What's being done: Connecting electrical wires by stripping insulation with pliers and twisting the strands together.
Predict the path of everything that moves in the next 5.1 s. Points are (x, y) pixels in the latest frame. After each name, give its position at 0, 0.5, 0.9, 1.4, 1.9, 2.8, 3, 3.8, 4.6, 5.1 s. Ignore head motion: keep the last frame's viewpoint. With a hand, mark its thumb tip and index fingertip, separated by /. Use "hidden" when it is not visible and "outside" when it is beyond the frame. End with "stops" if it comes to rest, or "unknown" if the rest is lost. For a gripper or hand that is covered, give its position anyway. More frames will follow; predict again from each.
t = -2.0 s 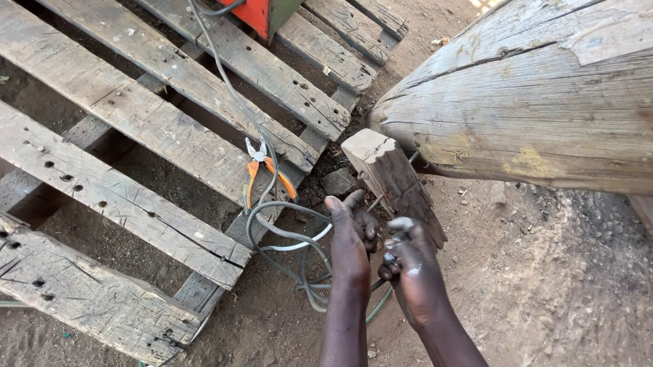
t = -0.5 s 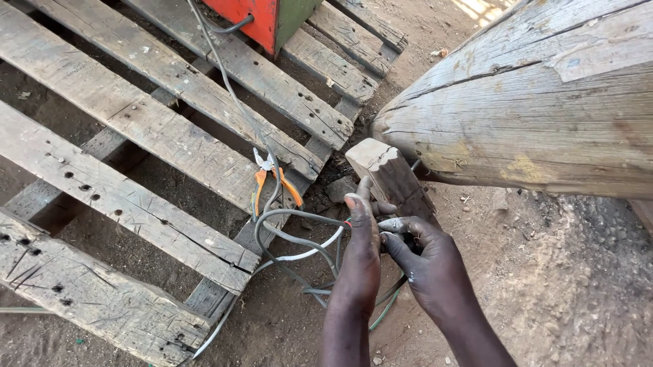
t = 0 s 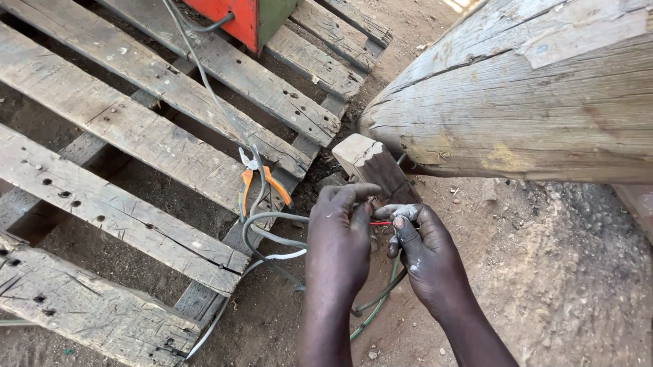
white cable with red and green wire ends: (296, 254) (291, 267) (295, 265) (302, 263) (306, 260) (305, 260) (301, 259) (304, 255) (293, 258) (303, 258)
dark grey cable: (386, 290) (403, 292) (404, 288) (398, 278) (388, 272) (390, 268) (394, 276) (395, 288) (371, 279) (345, 268)
wooden block with nails: (377, 175) (377, 175) (377, 175) (377, 175) (377, 175) (377, 175) (377, 175) (377, 175) (377, 175) (400, 194)
left hand: (369, 204)/(384, 191) (388, 220)/(400, 203) (389, 214)/(384, 213) (393, 220)/(392, 227) (394, 215)/(392, 220) (393, 217)/(395, 217) (393, 207)/(395, 189) (373, 193)/(388, 225) (373, 187)/(368, 209) (355, 172)/(334, 172)
right hand: (395, 219)/(387, 219) (402, 219)/(398, 222) (401, 216)/(398, 206) (403, 205)/(406, 197) (403, 202)/(409, 199) (397, 205)/(404, 203) (395, 205)/(399, 206) (392, 211)/(389, 210) (362, 223)/(369, 215) (358, 205)/(352, 211)

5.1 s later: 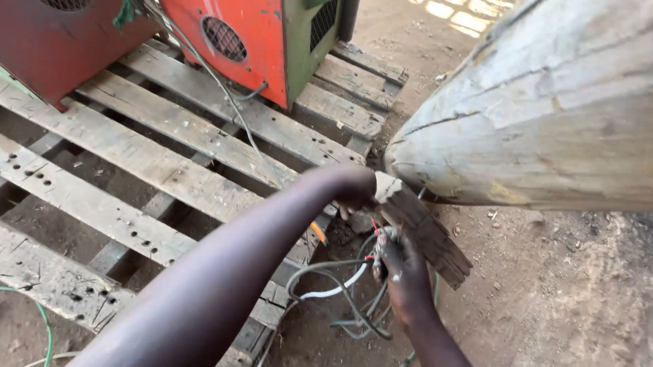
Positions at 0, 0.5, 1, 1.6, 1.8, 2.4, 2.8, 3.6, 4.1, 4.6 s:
white cable with red and green wire ends: (339, 290) (325, 274) (328, 265) (329, 265) (330, 265) (330, 259) (326, 260) (331, 269) (319, 271) (326, 270)
dark grey cable: (377, 298) (359, 281) (360, 275) (358, 284) (358, 284) (385, 297) (380, 266) (349, 269) (342, 265) (352, 264)
wooden block with nails: (420, 226) (415, 227) (409, 221) (409, 221) (409, 221) (409, 221) (409, 221) (429, 235) stops
left hand: (380, 207)/(361, 209) (391, 200)/(375, 204) (378, 221)/(373, 215) (372, 218)/(366, 210) (366, 214)/(365, 215) (374, 222)/(368, 218) (373, 218)/(370, 218) (370, 214)/(373, 215) (372, 209)/(369, 215) (376, 212)/(370, 217)
right hand: (385, 238)/(380, 244) (394, 229)/(382, 230) (386, 225)/(378, 225) (390, 227)/(381, 232) (384, 232)/(377, 239) (384, 225)/(387, 227) (389, 203)/(395, 200) (375, 227)/(378, 224) (373, 228)/(375, 222) (376, 240)/(384, 240)

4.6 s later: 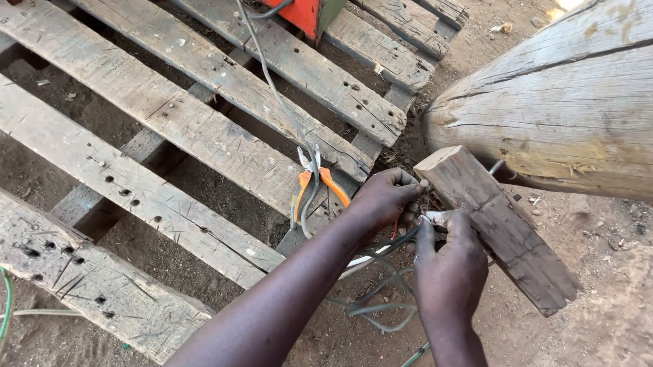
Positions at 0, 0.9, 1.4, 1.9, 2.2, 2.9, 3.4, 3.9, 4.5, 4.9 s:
dark grey cable: (388, 250) (411, 318) (421, 325) (424, 325) (418, 325) (431, 317) (419, 324) (412, 317) (399, 316) (389, 300)
left hand: (425, 186)/(416, 191) (447, 250)/(443, 241) (440, 258)/(444, 241) (446, 267)/(440, 253) (449, 259)/(438, 256) (455, 250)/(446, 254) (433, 251)/(440, 248) (435, 213)/(424, 233) (411, 235)/(428, 237) (428, 239)/(409, 225)
right hand: (425, 222)/(436, 224) (450, 250)/(457, 238) (460, 271)/(454, 274) (464, 275)/(455, 276) (469, 278)/(454, 288) (484, 268)/(480, 266) (444, 262)/(447, 264) (434, 253)/(421, 257) (423, 238)/(411, 247) (398, 251)/(397, 250)

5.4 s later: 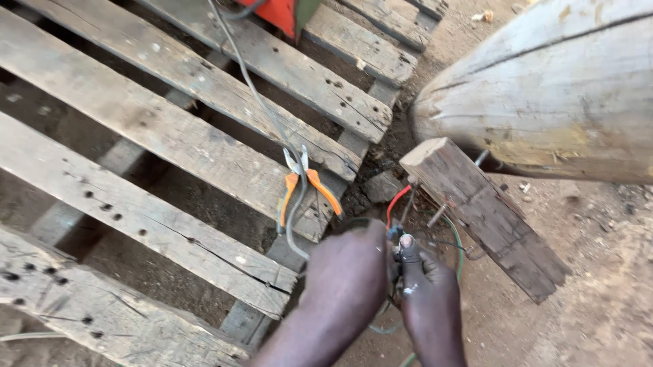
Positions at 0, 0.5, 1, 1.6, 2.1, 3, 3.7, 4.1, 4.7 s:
dark grey cable: (394, 301) (389, 295) (392, 298) (389, 296) (408, 322) (450, 312) (444, 312) (440, 312) (461, 308)
left hand: (385, 251)/(376, 255) (415, 217)/(401, 224) (415, 210)/(418, 225) (413, 211)/(419, 222) (425, 212)/(415, 212) (458, 260)/(449, 265) (463, 259)/(462, 255) (467, 259)/(464, 258) (473, 267)/(458, 260)
right hand: (403, 241)/(391, 268) (408, 234)/(396, 263) (419, 247)/(401, 258) (416, 262)/(396, 267) (452, 273)/(439, 291) (472, 287)/(467, 284) (459, 268)/(459, 265) (460, 266)/(457, 270) (489, 266)/(482, 261)

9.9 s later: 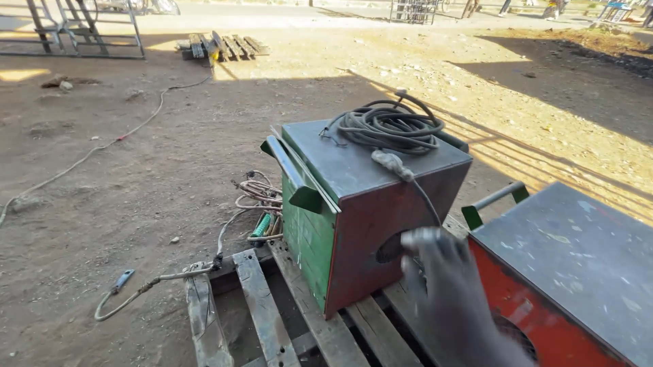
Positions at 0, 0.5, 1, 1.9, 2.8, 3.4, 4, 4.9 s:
coiled grey cable: (390, 126) (372, 122) outside outside outside outside outside outside
right hand: (409, 263)/(410, 245) (366, 153)/(394, 140) outside outside outside outside outside outside

